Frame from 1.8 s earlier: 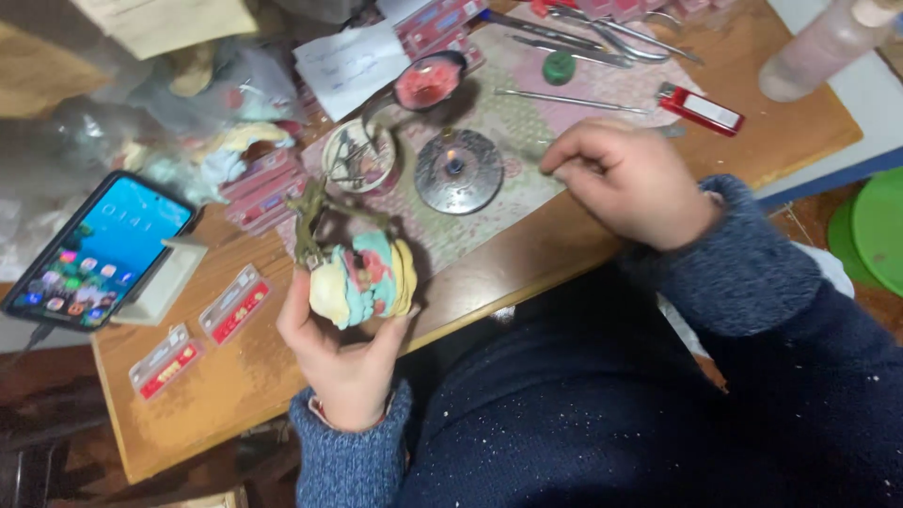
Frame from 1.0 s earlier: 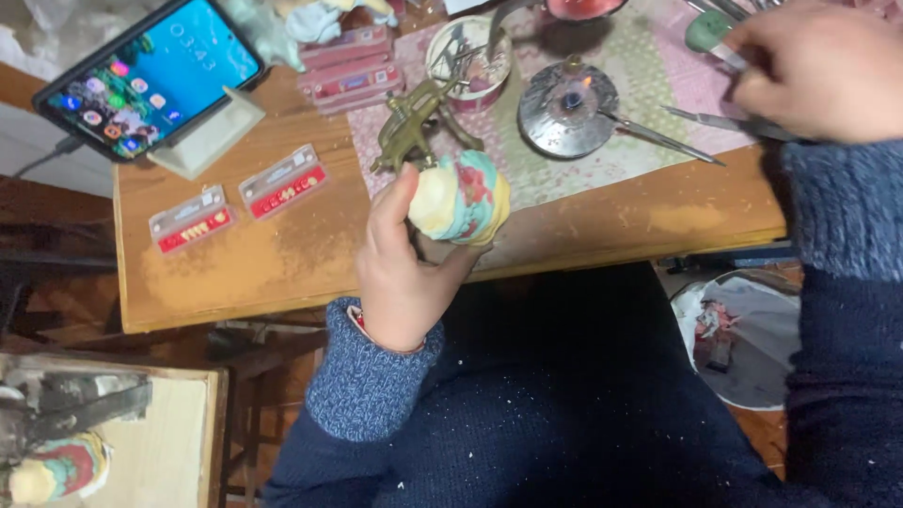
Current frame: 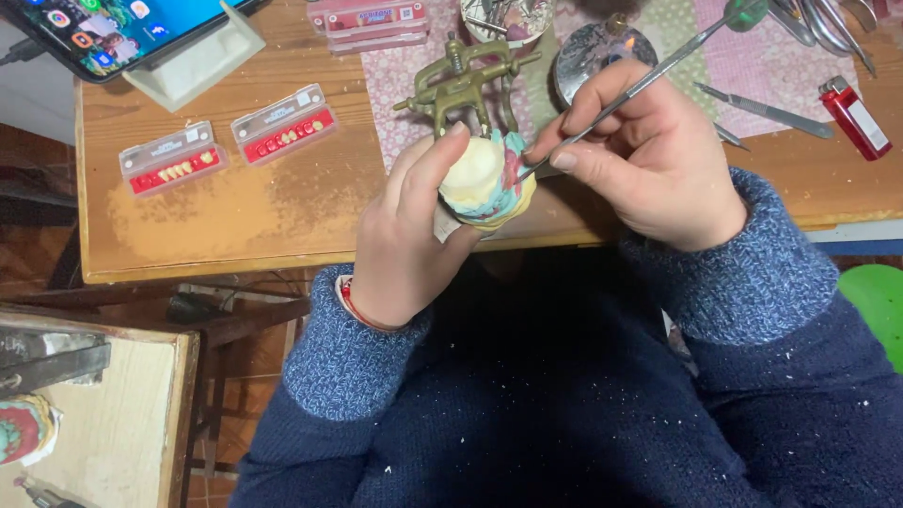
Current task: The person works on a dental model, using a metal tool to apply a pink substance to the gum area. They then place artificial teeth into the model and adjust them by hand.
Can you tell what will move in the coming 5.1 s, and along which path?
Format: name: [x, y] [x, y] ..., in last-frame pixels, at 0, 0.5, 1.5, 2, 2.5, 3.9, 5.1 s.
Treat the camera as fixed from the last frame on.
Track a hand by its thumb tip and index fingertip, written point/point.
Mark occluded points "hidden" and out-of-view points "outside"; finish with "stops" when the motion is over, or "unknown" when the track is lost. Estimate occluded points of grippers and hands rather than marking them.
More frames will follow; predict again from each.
dental model on brass articulator: [477, 147] [478, 148] [477, 146] [477, 145] [452, 136] [458, 140] [458, 141]
long thin double-ended metal carver: [628, 95] [616, 88] [643, 74] [751, 84] [748, 133] hidden [660, 234]
left hand: [473, 222]/[455, 133] [469, 215]/[464, 136] [466, 220]/[461, 141] [466, 217]/[458, 140] [467, 207]/[427, 135] [469, 211]/[432, 138] [475, 213]/[444, 144]
right hand: [562, 157]/[578, 126] [556, 154]/[570, 129] [548, 157]/[559, 134] [616, 124]/[650, 105] [602, 165]/[623, 153] unknown

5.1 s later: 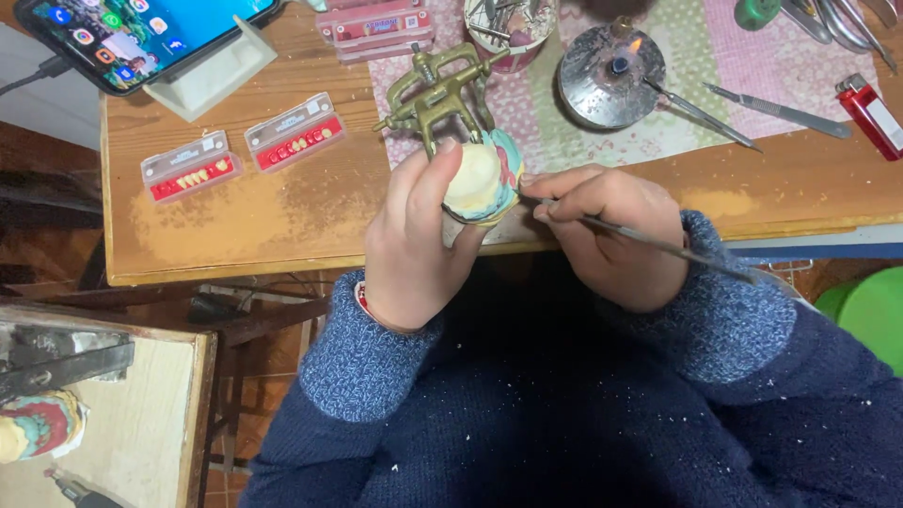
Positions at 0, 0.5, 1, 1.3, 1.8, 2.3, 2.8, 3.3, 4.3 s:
dental model on brass articulator: [463, 144] [461, 146] [458, 145] [459, 144] [431, 136] [426, 133] [428, 131] [425, 139] [452, 136]
long thin double-ended metal carver: [635, 236] [616, 261] [605, 251] [664, 224] [577, 211] [528, 212] outside [744, 12] [747, 54]
left hand: [480, 215]/[448, 148] [483, 213]/[447, 147] [481, 207]/[441, 149] [477, 210]/[441, 145] [463, 209]/[383, 126] [465, 209]/[381, 126] [466, 207]/[383, 126] [460, 214]/[376, 131] [449, 223]/[410, 141]
right hand: [540, 211]/[560, 204] [532, 217]/[546, 214] [531, 207]/[544, 206] [575, 179]/[602, 178] [543, 174]/[544, 163] [526, 176]/[523, 164] outside outside/[806, 9] [624, 170]/[629, 161]

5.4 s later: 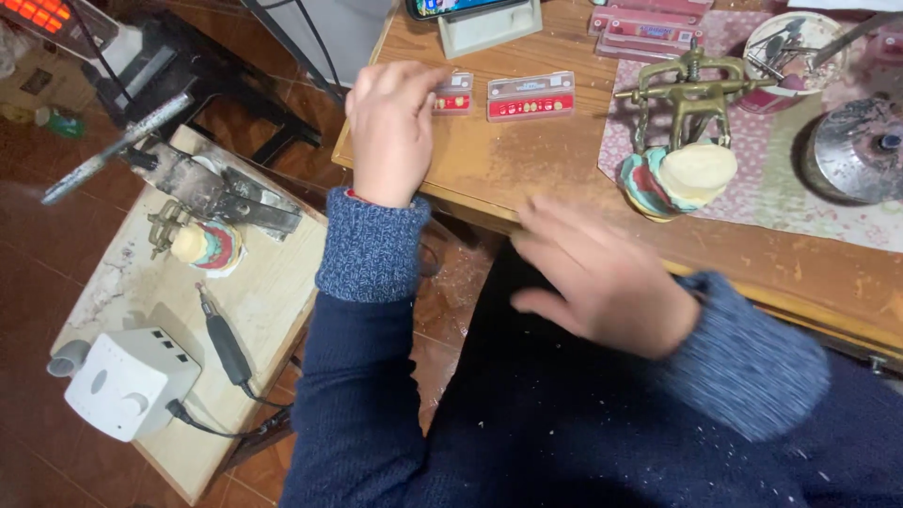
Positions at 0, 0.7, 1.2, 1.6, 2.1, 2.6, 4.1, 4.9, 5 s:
dental model on brass articulator: [681, 145] [681, 145] [681, 145] [681, 145] [681, 145] [681, 145] [690, 143] [697, 130] [695, 131]
clear case with red card of artificial teeth: [449, 95] [466, 109] [472, 107] [483, 108] [530, 86] [528, 99] stops
left hand: [430, 92]/[440, 72] [458, 118]/[468, 105] [464, 126]/[452, 125] [469, 129]/[461, 121] [508, 106]/[507, 95] [578, 140]/[593, 125] [818, 51]/[783, 70] [778, 111]/[847, 16] [779, 105]/[838, 18]
right hand: [526, 303]/[528, 232] [462, 209]/[482, 121] [491, 187]/[478, 128] [494, 189]/[481, 124] [530, 235]/[518, 178] outside outside outside outside

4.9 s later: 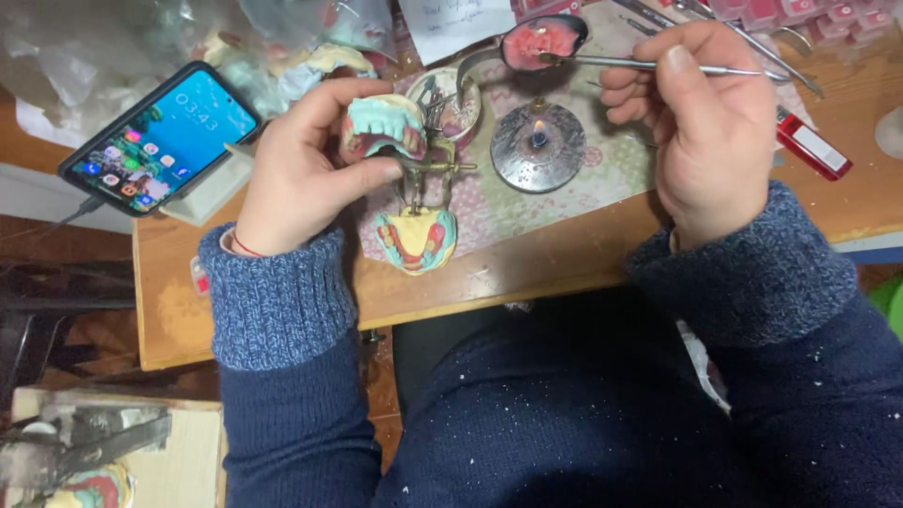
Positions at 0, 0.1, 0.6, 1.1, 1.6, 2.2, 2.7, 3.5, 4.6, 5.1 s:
metal wax spatula with pointed end: [660, 66] [654, 68] [638, 67] [627, 71] [622, 72] [645, 105] [560, 184] [552, 221] [537, 225] [534, 233]
left hand: [398, 178]/[388, 101] [401, 171]/[385, 104] [409, 166]/[389, 108] [411, 170]/[391, 104] [406, 162]/[390, 104] [377, 132]/[366, 104] [364, 143]/[348, 100] [361, 142]/[352, 118] stops
right hand: [675, 57]/[651, 67] [671, 52]/[648, 62] [657, 51]/[634, 62] [646, 67]/[626, 67] [637, 63]/[618, 67] [675, 90]/[648, 107] [574, 168]/[556, 185] [552, 222]/[549, 224] [540, 224]/[530, 230] [539, 233]/[525, 235]

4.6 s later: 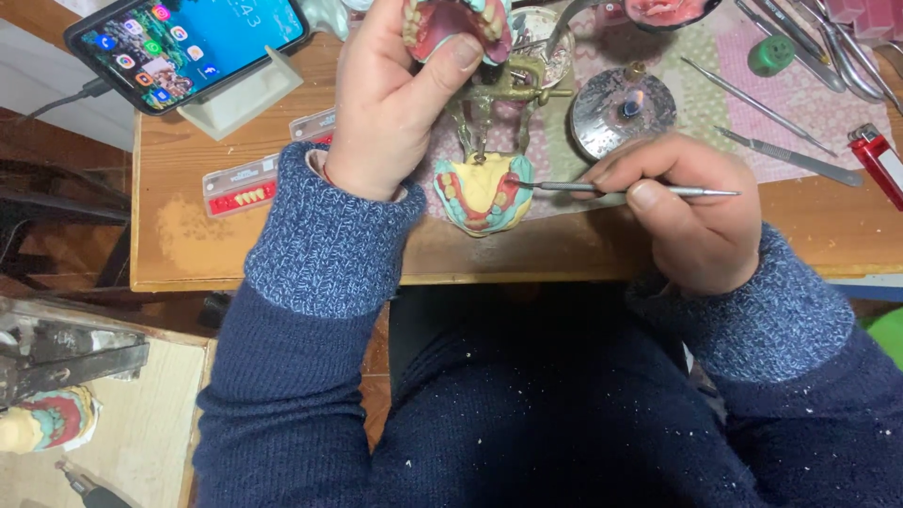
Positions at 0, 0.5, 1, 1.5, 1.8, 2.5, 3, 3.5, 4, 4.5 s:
dental model on brass articulator: [483, 127] [482, 127] [483, 127] [518, 101] [520, 102] [509, 108] [507, 108] [514, 109] [490, 130] [478, 132]
metal wax spatula with pointed end: [624, 189] [620, 196] [619, 207] [859, 30] [827, 42] [808, 39] [817, 31] [782, 94] [646, 198] [621, 215]
left hand: [475, 47]/[469, 13] [478, 47]/[473, 14] [475, 52]/[469, 3] [499, 42]/[494, 5] [511, 52]/[509, 5] [507, 62]/[505, 13] [505, 66]/[507, 14] [510, 57]/[502, 19] [484, 52]/[475, 12] [464, 47]/[462, 22]
right hand: [640, 186]/[621, 191] [640, 195]/[618, 195] [628, 203]/[608, 202] [887, 26]/[843, 33] [847, 26]/[810, 39] [830, 37]/[799, 37] [857, 32]/[814, 46] [823, 87]/[782, 105] [675, 198]/[648, 201] [644, 225]/[621, 222]

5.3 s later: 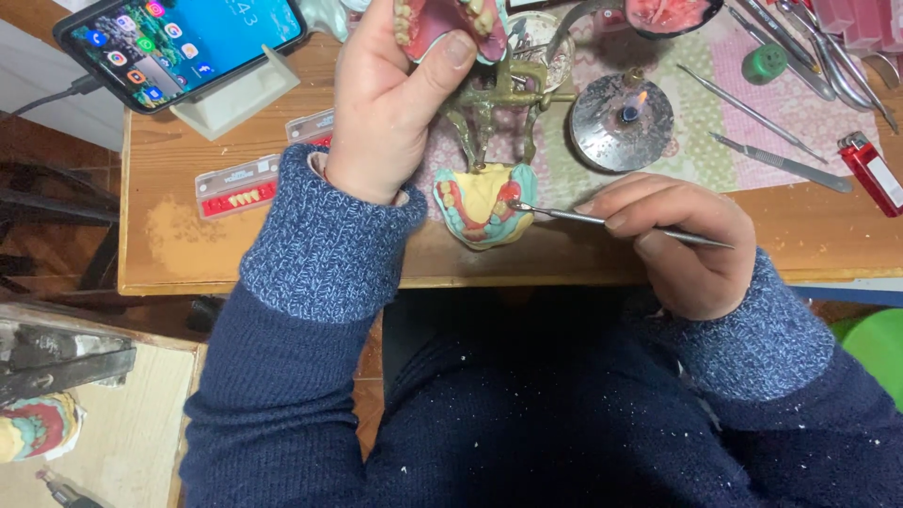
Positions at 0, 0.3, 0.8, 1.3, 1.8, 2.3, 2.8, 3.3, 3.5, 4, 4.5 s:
dental model on brass articulator: [481, 131] [489, 126] [543, 105] [561, 104] [451, 175] [451, 175] [451, 175] [451, 175] [451, 175] [413, 173] [405, 175]
metal wax spatula with pointed end: [621, 224] [729, 144] [857, 59] [757, 152] [698, 164] stops
small artificial tooth: hidden hidden hidden hidden [333, 216] [381, 207] [437, 195] [451, 197] [455, 195] [461, 200] [456, 205]
left hand: [464, 45]/[462, 14] [477, 48]/[473, 15] [512, 69]/[523, 8] [529, 93]/outside [234, 149]/[240, 142] [346, 198]/[339, 188] [434, 194]/[417, 175] [459, 192]/[422, 151] [462, 196]/[426, 153] [452, 253]/[417, 149] [444, 234]/[420, 143]
right hand: [634, 231]/[621, 236] [771, 163]/[738, 157] [889, 64]/[843, 58] [750, 168]/[755, 154] [727, 187]/[726, 187] [725, 192]/[731, 196] [520, 201]/[512, 181] [473, 202]/[459, 183] [473, 200]/[467, 182] stops

